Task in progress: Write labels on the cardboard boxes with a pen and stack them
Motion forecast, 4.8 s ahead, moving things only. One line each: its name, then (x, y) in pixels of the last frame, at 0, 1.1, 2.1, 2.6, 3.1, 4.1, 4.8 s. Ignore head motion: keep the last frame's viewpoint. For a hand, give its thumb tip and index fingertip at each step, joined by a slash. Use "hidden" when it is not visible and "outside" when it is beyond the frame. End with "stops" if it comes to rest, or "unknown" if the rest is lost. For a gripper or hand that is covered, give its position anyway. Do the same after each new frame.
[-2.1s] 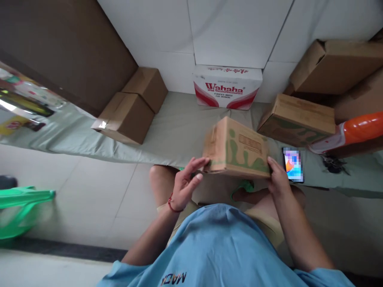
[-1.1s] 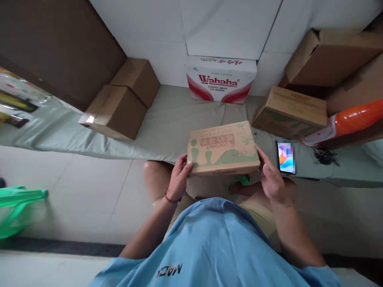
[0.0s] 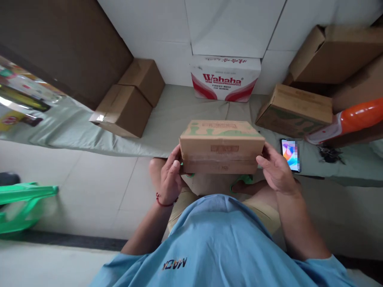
brown cardboard box with green coconut print: (221, 147) (228, 146) (238, 138) (260, 147) (257, 123) (239, 131) (230, 146)
left hand: (175, 161)/(182, 145) (200, 148)/(197, 138) (226, 184)/(233, 166) (278, 192)/(309, 200) (252, 157)/(265, 144) unknown
right hand: (258, 156)/(256, 138) (256, 139)/(255, 133) (274, 150)/(260, 147) (249, 192)/(290, 170) (263, 163)/(246, 154) (231, 166)/(223, 143) (260, 138)/(263, 128)

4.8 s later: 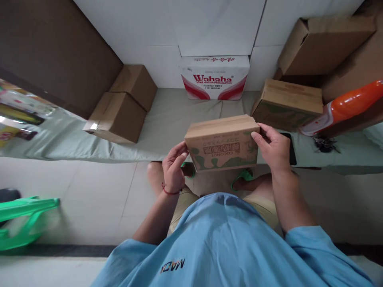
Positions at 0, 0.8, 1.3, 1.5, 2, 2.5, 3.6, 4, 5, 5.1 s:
brown cardboard box with green coconut print: (223, 143) (221, 136) (224, 138) (223, 138) (209, 135) (224, 135) (194, 131) (197, 115) (213, 131) (215, 132)
left hand: (187, 152)/(187, 142) (189, 147)/(195, 148) (175, 149)/(189, 144) (176, 150)/(188, 145) (161, 143)/(170, 137) (197, 152)/(194, 132) (183, 149)/(186, 143) unknown
right hand: (252, 133)/(254, 123) (242, 157)/(242, 144) (263, 142)/(255, 133) (261, 145)/(255, 137) (244, 155)/(246, 131) (251, 139)/(256, 123) (171, 173)/(166, 169) (179, 136)/(168, 119) (224, 139)/(216, 126) (226, 140)/(217, 129)

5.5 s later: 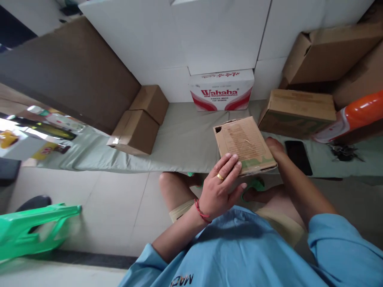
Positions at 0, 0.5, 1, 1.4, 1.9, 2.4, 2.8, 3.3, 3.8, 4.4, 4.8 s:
black and white pen: (292, 124) (312, 105) (226, 106) (228, 108) (226, 110) (228, 108) (230, 108) (235, 103) (227, 106) stops
left hand: (245, 186)/(244, 164) (247, 161)/(244, 163) (244, 160)/(248, 149) stops
right hand: (259, 142)/(263, 145) (298, 106)/(309, 109) (217, 114)/(221, 117) (221, 116)/(224, 122) (220, 117)/(222, 123) (220, 116)/(224, 122) (223, 114)/(226, 121) (226, 107)/(229, 115) (219, 112)/(222, 120) stops

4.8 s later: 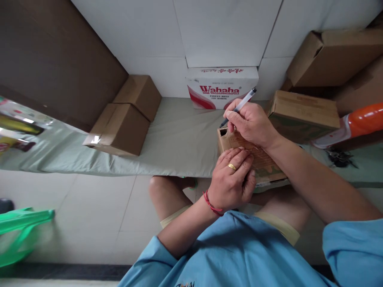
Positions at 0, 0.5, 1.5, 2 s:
black and white pen: (238, 108) (241, 107) (244, 106) (285, 92)
right hand: (225, 113)/(228, 122) (228, 112)/(231, 122) (231, 110)/(234, 120) (261, 93)/(257, 100)

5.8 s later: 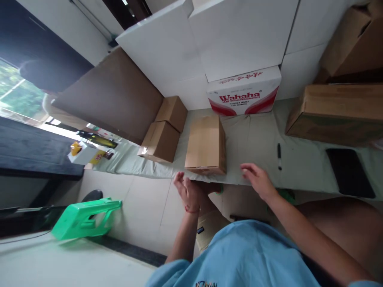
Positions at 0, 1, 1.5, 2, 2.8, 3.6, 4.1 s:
brown cardboard box with green coconut print: (206, 145) (211, 144) (216, 147) (247, 157) (242, 165) (226, 145) (240, 136)
black smartphone: (350, 172) (350, 170) (337, 173) (355, 174) (329, 204) (309, 208) (280, 200)
left hand: (192, 174)/(184, 167) (227, 146)/(205, 125) (224, 142)/(209, 115) (223, 183)/(224, 128) (233, 178)/(240, 162) (210, 151)/(211, 143) (212, 149)/(212, 142)
right hand: (245, 167)/(243, 166) (329, 172)/(356, 178) (320, 180)/(348, 171) (314, 192)/(344, 165) (282, 209)/(312, 174) (262, 210)/(297, 179) (249, 203)/(276, 171)

